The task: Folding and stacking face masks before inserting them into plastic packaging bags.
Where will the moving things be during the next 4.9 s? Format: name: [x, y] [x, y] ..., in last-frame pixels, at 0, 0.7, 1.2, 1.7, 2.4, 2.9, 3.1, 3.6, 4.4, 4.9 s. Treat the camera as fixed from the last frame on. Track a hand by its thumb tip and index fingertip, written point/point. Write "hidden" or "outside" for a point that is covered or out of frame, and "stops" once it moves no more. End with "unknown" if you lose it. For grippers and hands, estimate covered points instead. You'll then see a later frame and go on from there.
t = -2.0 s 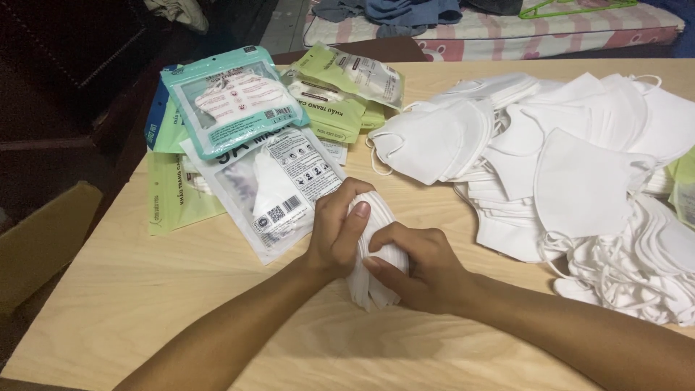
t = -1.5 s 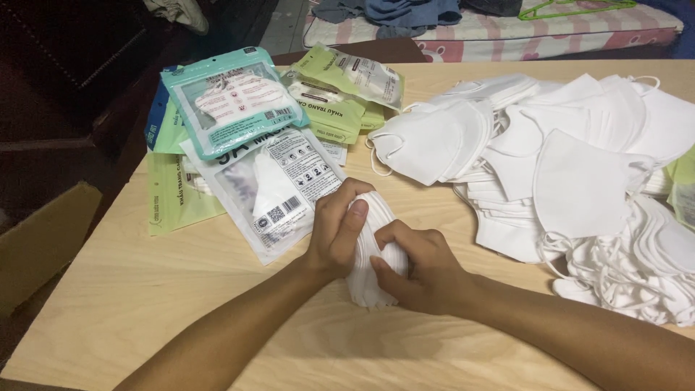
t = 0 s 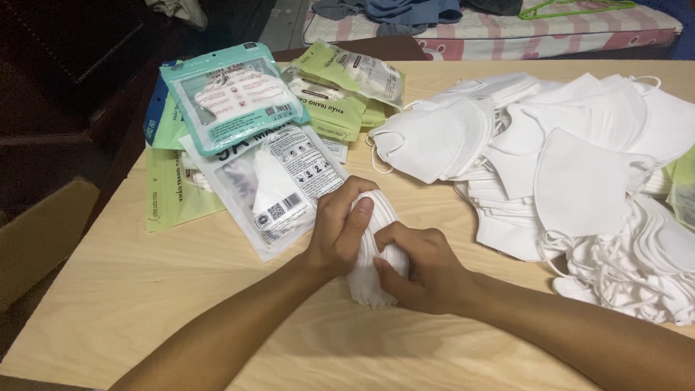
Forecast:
stack of folded white face masks: [375, 250] [376, 251] [375, 249] [373, 250] [389, 200] [384, 216] [382, 218] [385, 236] [381, 250] [384, 251]
left hand: [361, 201]/[377, 206] [361, 201]/[377, 204] [358, 200]/[378, 205] [363, 200]/[380, 197] [383, 191]/[370, 172] [387, 195]/[373, 178] [385, 200]/[379, 180] [393, 209]/[377, 211] [372, 211]/[375, 222] [378, 215]/[378, 218]
right hand: [378, 259]/[377, 254] [377, 261]/[370, 254] [376, 261]/[377, 253] [385, 260]/[374, 258] [408, 188]/[421, 138] [401, 193]/[401, 191] [405, 195]/[408, 194] [372, 256]/[383, 241] [378, 257]/[379, 244] [394, 242]/[378, 240]

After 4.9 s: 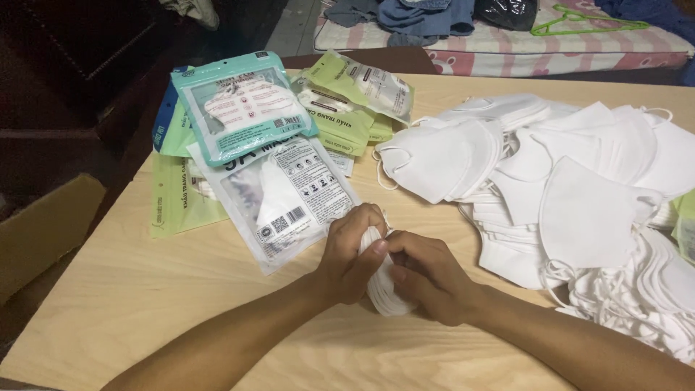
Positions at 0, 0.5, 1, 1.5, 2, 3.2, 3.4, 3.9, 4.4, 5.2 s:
left hand: [380, 239]/[379, 240] [378, 242]/[378, 242] [385, 247]/[381, 242] [388, 247]/[380, 243] [384, 243]/[380, 241] [379, 243]/[382, 238] [374, 245]/[382, 237] [379, 249]/[381, 237] [379, 245]/[383, 237] [371, 245]/[383, 207]
right hand: [394, 266]/[379, 261] [388, 269]/[376, 265] [393, 255]/[401, 247] [385, 280]/[382, 270] [393, 273]/[380, 271] [389, 272]/[380, 275] [389, 271]/[379, 273] [396, 264]/[382, 262] [381, 280]/[381, 272] [388, 270]/[383, 271]

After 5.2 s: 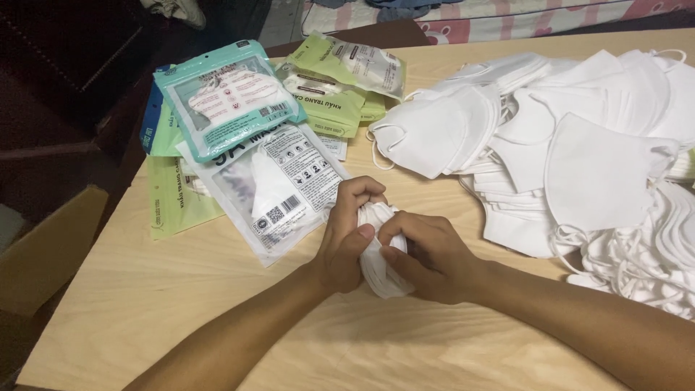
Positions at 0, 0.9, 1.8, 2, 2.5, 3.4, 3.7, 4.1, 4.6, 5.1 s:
left hand: [364, 224]/[376, 185] [371, 226]/[378, 183] [375, 218]/[376, 179] [375, 218]/[377, 179] [369, 226]/[384, 177] [361, 228]/[385, 166] [359, 227]/[383, 166] stops
right hand: [386, 249]/[382, 251] [386, 245]/[386, 247] [378, 256]/[384, 248] [380, 248]/[387, 248] [393, 242]/[378, 252] [381, 251]/[378, 251] [390, 253]/[391, 248] [404, 244]/[391, 245] [382, 250]/[387, 247] [386, 245]/[387, 246]

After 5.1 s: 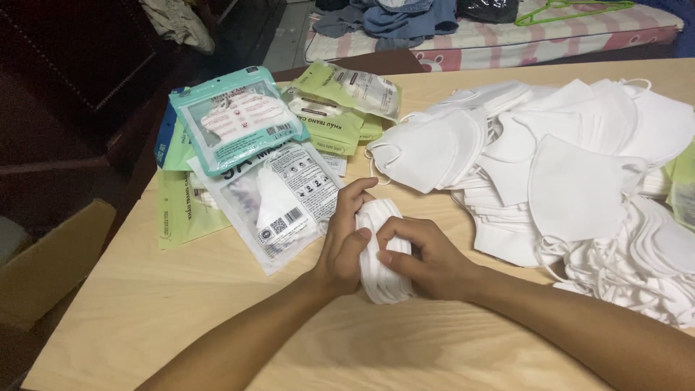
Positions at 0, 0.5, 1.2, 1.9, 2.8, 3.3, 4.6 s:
stack of folded white face masks: [383, 251] [386, 249] [386, 249] [385, 247] [380, 252] [384, 244] [429, 275]
left hand: [364, 234]/[373, 181] [370, 230]/[375, 182] [370, 223]/[375, 182] [362, 213]/[374, 179] [367, 225]/[377, 180] [357, 215]/[362, 169] [421, 249]/[413, 206]
right hand: [381, 252]/[382, 254] [394, 258]/[398, 249] [385, 253]/[389, 250] [379, 248]/[373, 247] [383, 259]/[384, 251] [403, 239]/[402, 226] [460, 252]/[463, 252]

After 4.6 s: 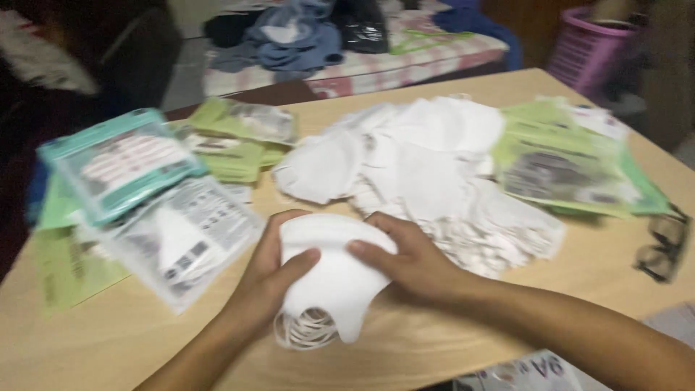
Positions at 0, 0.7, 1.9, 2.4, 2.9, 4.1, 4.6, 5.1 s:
stack of folded white face masks: [329, 272] [334, 286] [299, 297] [299, 297] [298, 299] [305, 247] [302, 239] [305, 239]
light green plastic mask bag: [554, 163] [574, 162] [310, 33] [185, 154] [192, 192] [221, 222] [233, 221] [222, 215]
left hand: [318, 251]/[310, 216] [327, 270]/[326, 269] [286, 175]/[276, 157] [199, 204]/[205, 195] [217, 208]/[221, 200] [302, 263]/[281, 201] [295, 251]/[291, 219] [280, 239]/[281, 218]
right hand: [351, 247]/[358, 247] [516, 133]/[511, 137] [346, 89]/[351, 57] [209, 185]/[215, 194] [301, 297]/[285, 254] [291, 241]/[298, 203] [297, 257]/[288, 199] [310, 264]/[301, 219]

